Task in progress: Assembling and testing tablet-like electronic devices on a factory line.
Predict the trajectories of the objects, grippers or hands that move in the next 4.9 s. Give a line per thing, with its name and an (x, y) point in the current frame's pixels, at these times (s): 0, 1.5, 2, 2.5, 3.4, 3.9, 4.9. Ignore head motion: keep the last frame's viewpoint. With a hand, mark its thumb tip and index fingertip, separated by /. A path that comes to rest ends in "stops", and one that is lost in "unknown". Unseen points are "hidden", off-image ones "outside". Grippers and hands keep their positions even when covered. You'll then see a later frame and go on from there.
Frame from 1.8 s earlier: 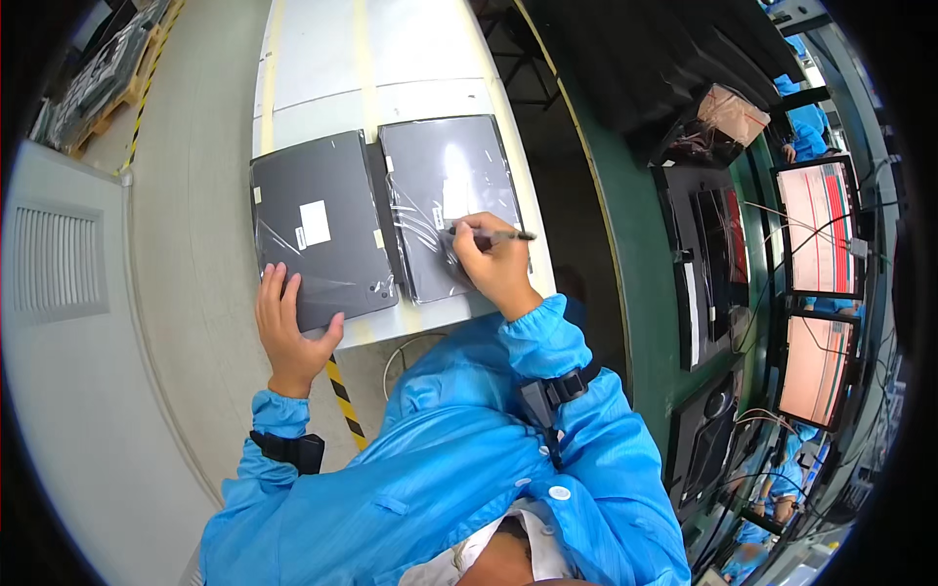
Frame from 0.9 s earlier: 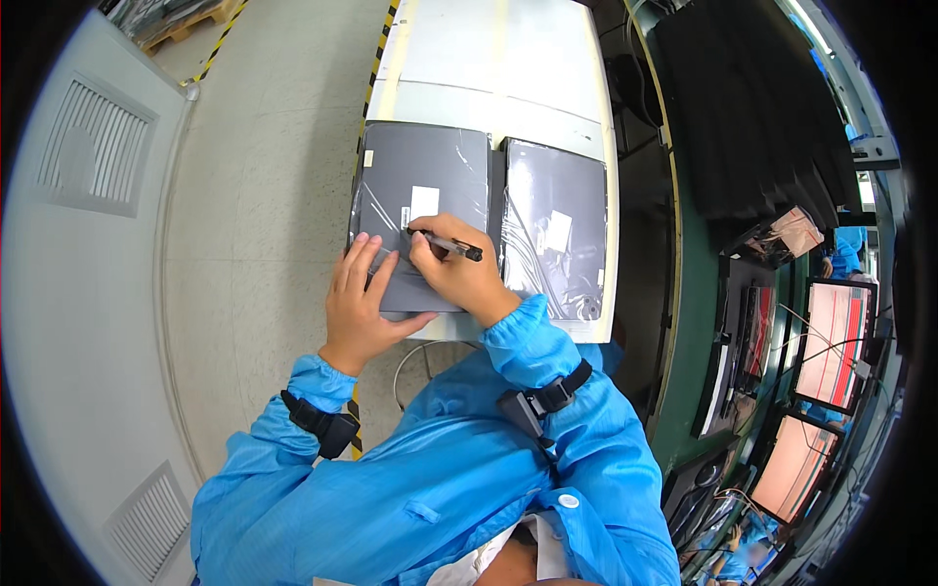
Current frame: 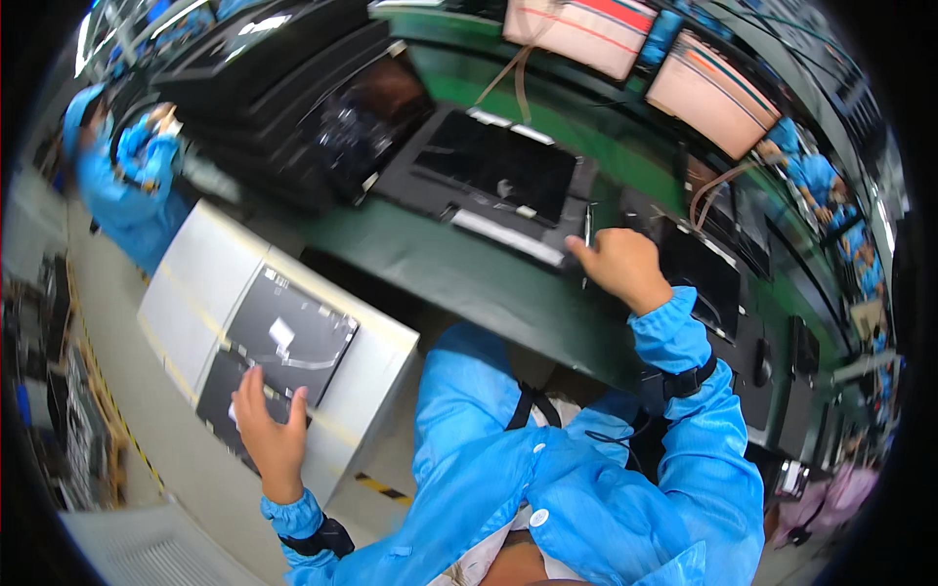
black foam tray: hidden (703, 198) (703, 198) (690, 184) (819, 331) (807, 376) (807, 376)
film-wrapped tablet: hidden (720, 208) (720, 208) (715, 203) (815, 372) (798, 412) (810, 354)
film-wrapped tablet: hidden (672, 166) (672, 166) (653, 152) (824, 286) (816, 337) (816, 337)
left hand: (298, 396)/(258, 369) (576, 292)/(580, 284) (533, 288)/(536, 283) (540, 299)/(544, 294) (504, 270)/(506, 262) (404, 175)/(387, 145) (593, 252)/(611, 263)
right hand: (574, 242)/(603, 257) (800, 434)/(798, 429) (774, 263)/(779, 270) (725, 212)/(720, 229) (814, 398)/(809, 392) (803, 407)/(798, 427) (793, 401)/(806, 390)

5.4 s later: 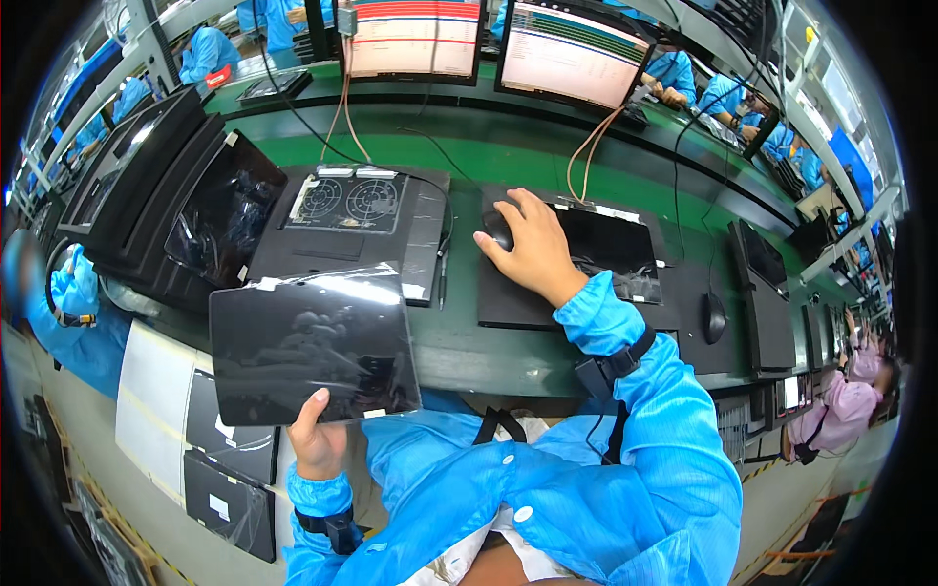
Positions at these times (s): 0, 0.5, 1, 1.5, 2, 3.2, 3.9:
film-wrapped tablet: (229, 505) (229, 505) (229, 505) (229, 505) (229, 505) hidden (232, 485)
film-wrapped tablet: (314, 352) (300, 329) (316, 304) (319, 307) (321, 296) (365, 205) (352, 217)
black USB cable: (444, 220) (442, 199) (451, 240) (460, 241) (467, 234) (437, 220) (437, 220)
left hand: (318, 395)/(314, 365) (281, 366)/(289, 338) (298, 340)/(312, 314) (300, 343)/(305, 317) (303, 334)/(311, 309) (305, 253)/(294, 211) (257, 388)/(231, 370)
right hand: (488, 235)/(502, 204) (453, 249)/(452, 238) (411, 303)/(408, 280) (416, 311)/(409, 286) (420, 305)/(422, 289) (375, 290)/(386, 273) (698, 400)/(692, 399)

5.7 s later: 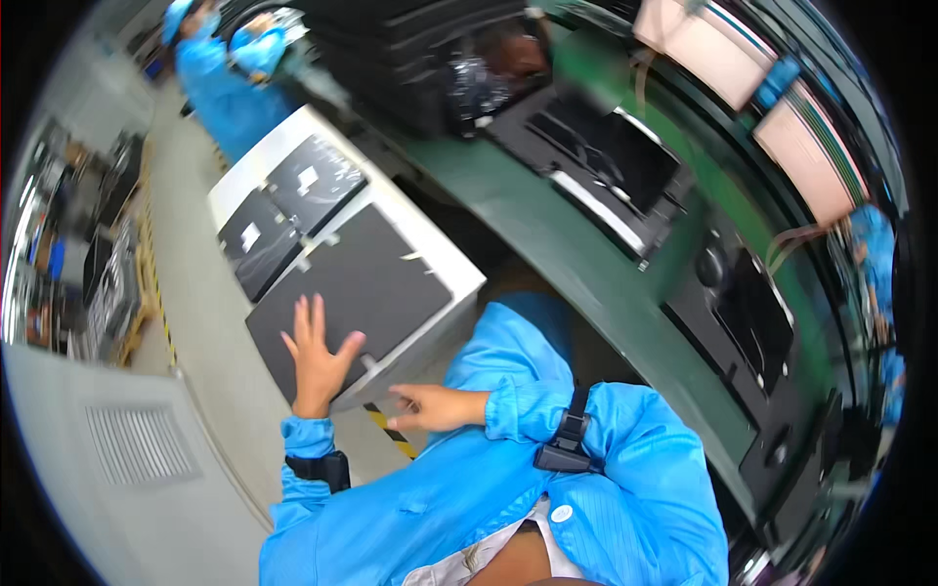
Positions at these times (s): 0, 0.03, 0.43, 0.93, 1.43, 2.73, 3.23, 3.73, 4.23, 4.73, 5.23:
film-wrapped tablet: (835, 424) (835, 424) (835, 424) (835, 424) (835, 424) (835, 424) (835, 424) (835, 424) (834, 429) (808, 395) (614, 258)
film-wrapped tablet: (753, 318) (753, 318) (753, 318) (740, 320) (766, 345) (362, 256) stops
black foam tray: (349, 305) (340, 309) (390, 297) (493, 323) stops
black computer mouse: (778, 445) (778, 445) (778, 445) hidden hidden (784, 425) stops
black cable with white plug: hidden hidden (804, 372) (782, 370) hidden (749, 408) (749, 408) (749, 408) (749, 408) (734, 411) (719, 413)
left hand: (341, 345)/(303, 309) (364, 349)/(326, 312) (410, 292)/(396, 256) (711, 372)/(741, 331) (715, 321)/(735, 302) (654, 360)/(664, 357) (646, 354)/(657, 350) (642, 343)/(650, 340) (650, 342)/(656, 341) (694, 259)/(725, 344) (553, 277)/(575, 263)
right hand: (388, 416)/(389, 393) (391, 431)/(390, 402) (745, 378)/(761, 362) (765, 365)/(767, 359) (817, 422)/(840, 387) (769, 425)/(785, 417) (767, 428)/(784, 418) (794, 420)/(815, 420) (821, 414)/(826, 417) (740, 475)/(748, 465) (696, 420)/(705, 407)

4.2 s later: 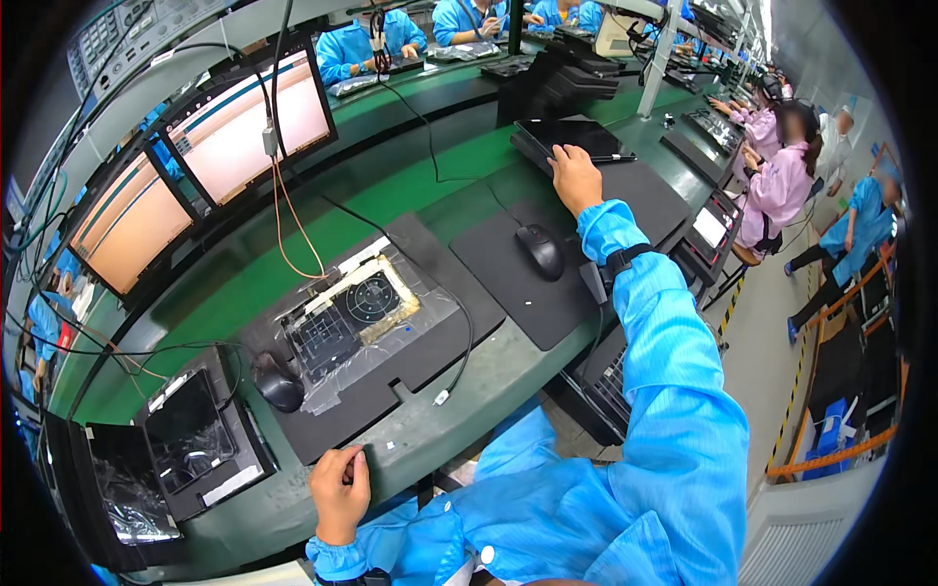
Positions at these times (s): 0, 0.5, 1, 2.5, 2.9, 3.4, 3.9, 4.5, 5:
film-wrapped tablet: (575, 141) (392, 396) (261, 497) (285, 434) (382, 325) (367, 330) (365, 324) (366, 327) (355, 332)
black cable with white plug: (467, 352) (467, 367) (467, 381) (449, 255) stops
left hand: (359, 456)/(359, 451) (237, 484)/(343, 436) (276, 543)/(269, 518) (329, 488)/(335, 467) (353, 423)/(317, 401) (362, 401)/(308, 354) (351, 392)/(309, 353) (358, 396)/(308, 343) (276, 390)/(262, 373)
right hand: (549, 159)/(557, 150) (514, 459)/(498, 455) (467, 410)/(450, 405) (377, 403)/(364, 388) (457, 285)/(444, 289) (453, 331)/(443, 290) (454, 331)/(442, 297) (450, 337)/(439, 297) outside

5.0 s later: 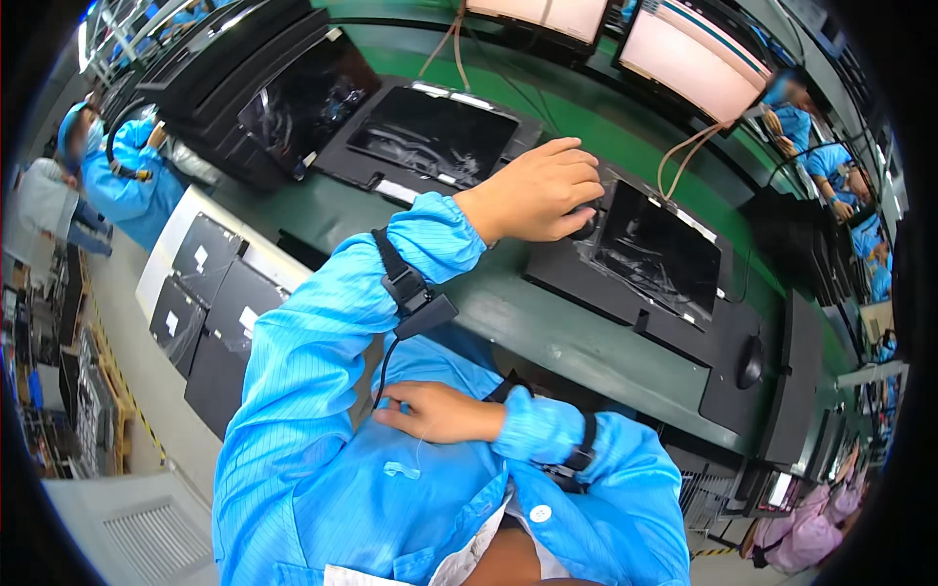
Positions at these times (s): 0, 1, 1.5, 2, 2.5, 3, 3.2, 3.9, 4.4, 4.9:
stack of black foam trays: (809, 242) (809, 242) (809, 242) (809, 242) (809, 242) (809, 242) (809, 242) (809, 242) (809, 242) (769, 264)
left hand: (587, 212)/(597, 193) (544, 160)/(541, 150) (561, 170)/(552, 165) (563, 208)/(559, 204) (553, 110)/(535, 108) (439, 39)/(450, 54) (289, 71)/(276, 93) (407, 223)/(413, 237) (464, 221)/(482, 247) (649, 187)/(662, 141)
right hand: (383, 412)/(382, 398) (440, 383)/(441, 360) (400, 321)/(426, 290) (385, 311)/(404, 300) (388, 333)/(391, 281) (389, 365)/(407, 298) (395, 353)/(387, 317) (396, 386)/(386, 371) (583, 363)/(582, 343) (776, 301)/(789, 250)

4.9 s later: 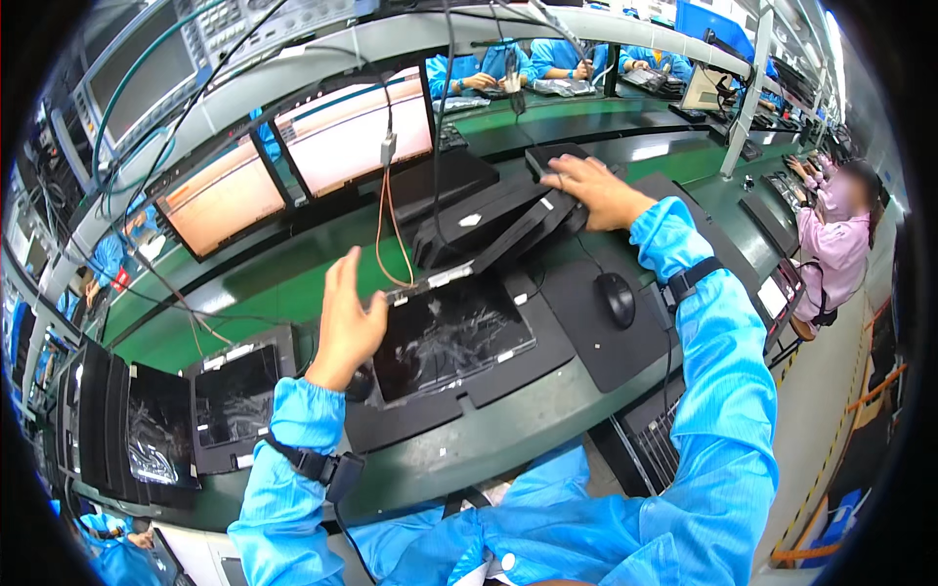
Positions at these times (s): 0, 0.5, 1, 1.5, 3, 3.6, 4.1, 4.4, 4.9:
film-wrapped tablet: (237, 396) (237, 396) (237, 396) (237, 396) (237, 396) (237, 396) (235, 412) (196, 447) (458, 451)
stack of black foam trays: (539, 217) (577, 135) (566, 158) (581, 171) (516, 187) (490, 200) stops
black foam trays with white tape: (469, 223) (469, 223) (469, 223) (444, 238) (487, 167) stops
black USB cable: hidden hidden hidden hidden hidden (298, 358) (283, 382) hidden hidden
left hand: (379, 298)/(356, 256) (348, 222)/(358, 229) (369, 236)/(369, 255) (349, 238)/(369, 258) (363, 290)/(357, 278) (260, 464)/(252, 453) (242, 414)/(245, 403) (217, 471)/(209, 449) (331, 452)/(344, 415)
right hand: (583, 225)/(548, 181) (620, 140)/(594, 113) (549, 202)/(540, 160) (475, 258)/(442, 211) (563, 175)/(556, 159) (307, 381)/(303, 367) (289, 397)/(290, 377) (321, 434)/(304, 393) (492, 437)/(472, 409)

